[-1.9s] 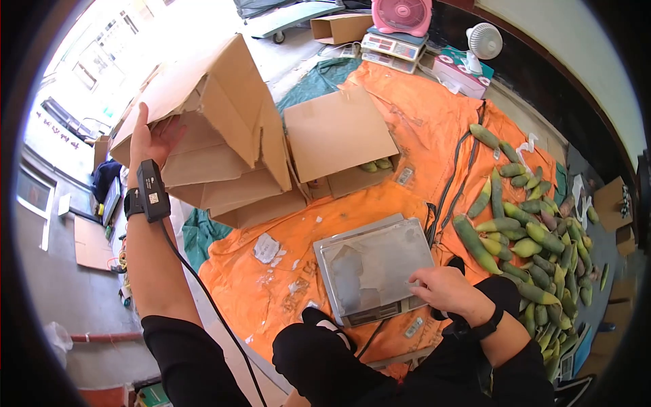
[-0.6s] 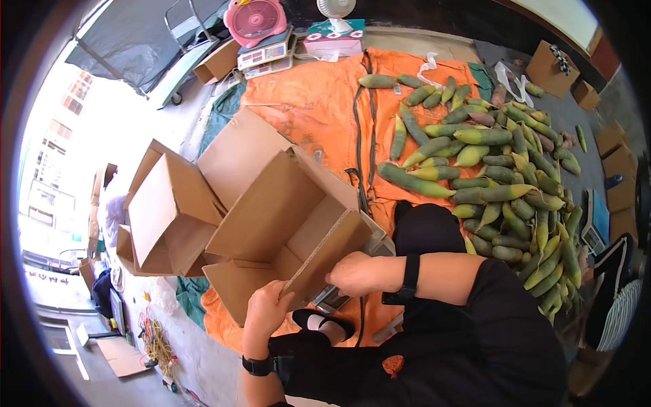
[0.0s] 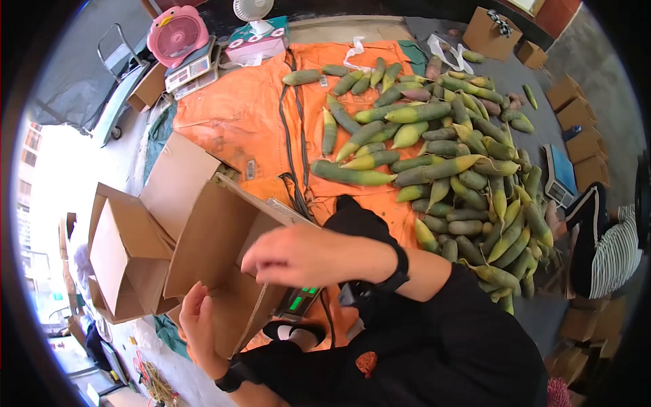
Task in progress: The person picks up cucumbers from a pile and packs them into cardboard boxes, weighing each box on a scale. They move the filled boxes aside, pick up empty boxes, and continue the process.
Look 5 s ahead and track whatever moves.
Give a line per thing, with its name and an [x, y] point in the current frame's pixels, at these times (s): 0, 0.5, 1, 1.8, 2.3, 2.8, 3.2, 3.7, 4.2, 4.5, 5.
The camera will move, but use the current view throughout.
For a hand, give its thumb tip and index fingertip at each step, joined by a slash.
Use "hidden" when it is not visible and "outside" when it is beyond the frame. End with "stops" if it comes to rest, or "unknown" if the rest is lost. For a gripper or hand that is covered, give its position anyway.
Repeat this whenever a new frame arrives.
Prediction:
slim green cucumber with yellow tip: [437, 170] [437, 170] [460, 169] [280, 196] [235, 298] [258, 295] [256, 277] [255, 255] stops
pale green cucumber: [426, 237] [426, 237] [426, 237] [426, 237] [426, 237] [426, 237] [423, 231] [386, 233] stops
left hand: [206, 299]/[199, 284] [189, 296]/[185, 286] [193, 292]/[189, 283] [200, 305]/[186, 285] [238, 322]/[225, 298] [249, 316]/[246, 295] [233, 299]/[226, 279] stops
right hand: [267, 278]/[257, 268] [432, 171]/[430, 160] [452, 169]/[449, 162] [300, 205]/[271, 183] [243, 283]/[229, 272] [410, 211]/[410, 205] [401, 252]/[401, 244] [433, 245]/[429, 238] [454, 252]/[452, 245] [462, 231]/[469, 211] [457, 224]/[473, 213]

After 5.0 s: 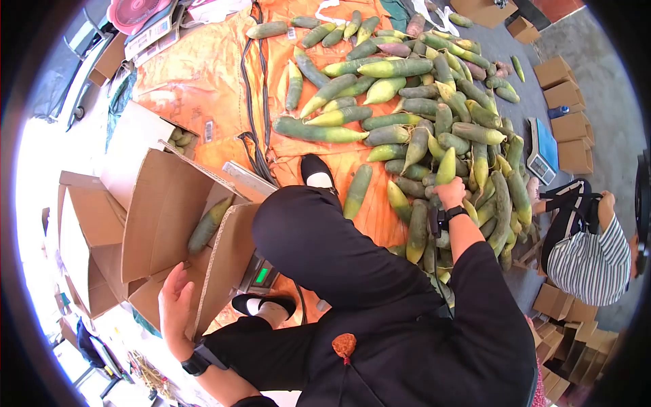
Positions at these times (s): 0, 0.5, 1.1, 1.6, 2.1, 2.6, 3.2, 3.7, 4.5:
large yellow-green cucumber: [446, 173] [387, 118] [149, 260] [196, 276] [206, 281] [214, 263] [224, 244] stops
curved grey-green cucumber with root: hidden hidden hidden hidden [452, 228] [456, 205] [216, 169] [167, 282] [205, 264]
thick dark green cucumber: hidden hidden hidden hidden hidden hidden hidden [426, 258] [444, 212]
left hand: [189, 286]/[180, 264] [174, 287]/[160, 265] [183, 322]/[151, 277] [198, 306]/[181, 279] [212, 298]/[202, 269] [189, 291]/[177, 266] [163, 296]/[131, 270] [204, 310]/[190, 287] [199, 297]/[186, 269]
right hand: [435, 190]/[453, 180] [370, 145]/[391, 104] [160, 300]/[144, 244] [346, 183]/[340, 160] [457, 215]/[471, 212] [455, 214]/[464, 200] [207, 191]/[206, 112] [171, 305]/[152, 274] [424, 208]/[427, 197]

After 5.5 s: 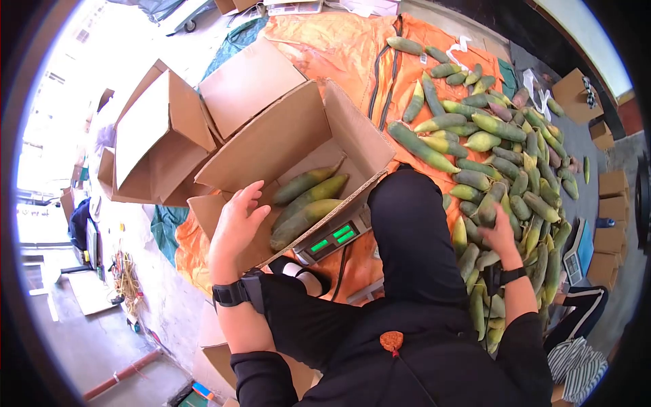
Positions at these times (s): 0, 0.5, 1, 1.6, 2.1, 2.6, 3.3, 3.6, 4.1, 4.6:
thick dark green cucumber: [490, 207] [367, 102] [293, 175] [298, 169] stops
plump green and yellow cucumber: hidden hidden hidden [479, 255] [479, 255] [469, 247] [473, 110] [294, 148] [295, 194] [304, 191]
left hand: [266, 210]/[261, 183] [278, 207]/[257, 160] [272, 201]/[268, 194] [251, 195]/[244, 177] [255, 197]/[250, 179] [258, 197]/[253, 176] [265, 193]/[255, 166] [285, 214]/[258, 155] [277, 231]/[267, 191] [268, 213]/[269, 186]
right hand: [481, 231]/[493, 204] [375, 105]/[380, 62] [374, 146]/[374, 121] [481, 210]/[483, 208] [457, 278]/[455, 273] [458, 272]/[453, 262] [478, 126]/[485, 99] [307, 167]/[308, 134] [442, 147]/[434, 135] [471, 232]/[473, 228]

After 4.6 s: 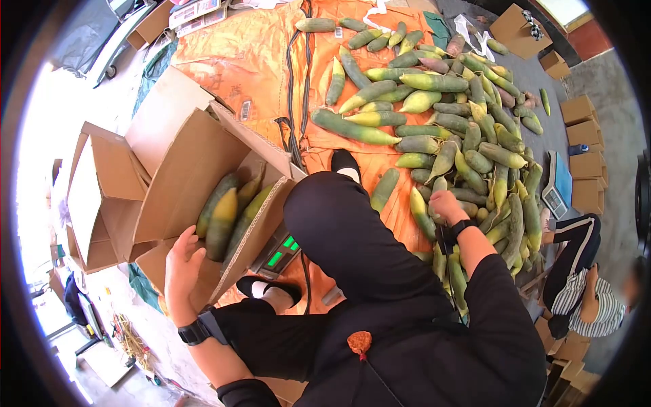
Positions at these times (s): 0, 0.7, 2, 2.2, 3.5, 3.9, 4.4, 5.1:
pale green cucumber: [384, 190] [383, 180] [173, 223] [199, 229] [245, 198] stops
short grey-green cucumber: hidden hidden hidden hidden [459, 232] [458, 230] [352, 109] [207, 217]
left hand: [201, 255]/[194, 228] [200, 247]/[190, 223] [187, 251]/[169, 220] [203, 251]/[189, 222] [203, 251]/[197, 224] [200, 252]/[193, 226] [202, 253]/[183, 216] [200, 242]/[196, 224]
right hand: [429, 202]/[430, 197] [367, 199]/[369, 187] [195, 268]/[177, 240] [262, 200]/[248, 182] [464, 265]/[466, 256] [454, 252]/[459, 238] [359, 120]/[365, 76] [348, 153]/[344, 138]

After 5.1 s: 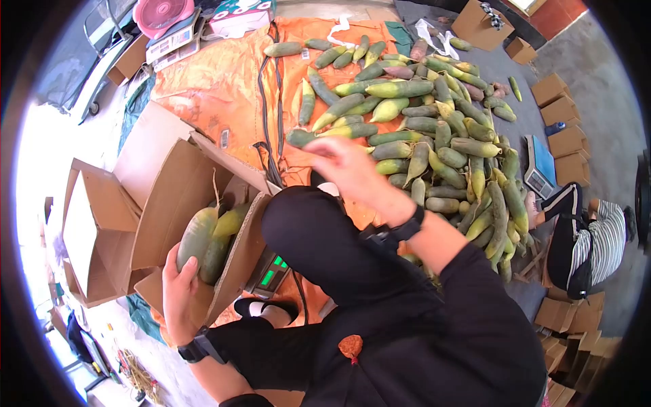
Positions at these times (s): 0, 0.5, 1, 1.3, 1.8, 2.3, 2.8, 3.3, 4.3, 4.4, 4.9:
short grey-green cucumber: [197, 237] [230, 244] stops
long curved dark cucumber: [498, 219] [496, 196] [473, 183] [319, 135] [164, 259] [159, 241] [203, 214] stops
long light green cucumber with root: [446, 273] [446, 273] [446, 273] [446, 273] [446, 273] [446, 273] [446, 273] [444, 265] [314, 126] [224, 199] [181, 264]
left hand: [192, 260]/[187, 245] [190, 264]/[182, 245] [187, 256]/[174, 234] [188, 268]/[155, 237] [187, 290]/[153, 266] [162, 291]/[144, 269] [178, 263]/[164, 241] [219, 275]/[210, 246] [234, 304]/[184, 275] [235, 304]/[167, 279] [198, 308]/[160, 280]
right hand: [315, 163]/[311, 151] [489, 206]/[507, 194] [474, 204]/[485, 185] [387, 160]/[371, 118] [204, 231]/[175, 227] [411, 187]/[408, 180] [444, 228]/[445, 224] [434, 267]/[452, 253] [313, 171]/[332, 83] [230, 241]/[227, 148] [333, 168]/[325, 152]

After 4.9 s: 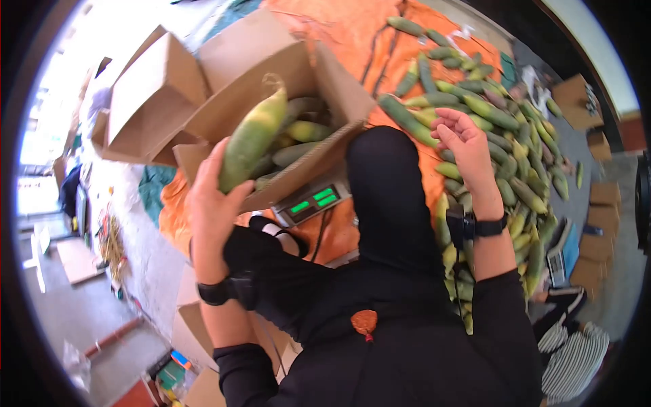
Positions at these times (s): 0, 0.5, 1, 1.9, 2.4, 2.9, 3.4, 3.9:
long light green cucumber with root: [254, 137] [282, 163] stops
tapered green cucumber: hidden hidden hidden [445, 103] [298, 142] [269, 126] [248, 145] [248, 145]
left hand: [248, 185]/[229, 138] [254, 175]/[257, 156] [299, 199]/[298, 175] [267, 187]/[252, 150] [255, 175]/[240, 138] [244, 149]/[232, 122] [274, 188]/[271, 168] [285, 190]/[278, 172]
right hand: [440, 130]/[436, 115] [459, 246]/[462, 244] [446, 262]/[447, 264] [458, 139]/[441, 112] [317, 130]/[300, 122] [458, 188]/[457, 183] [460, 240]/[459, 238] [444, 204]/[444, 186]

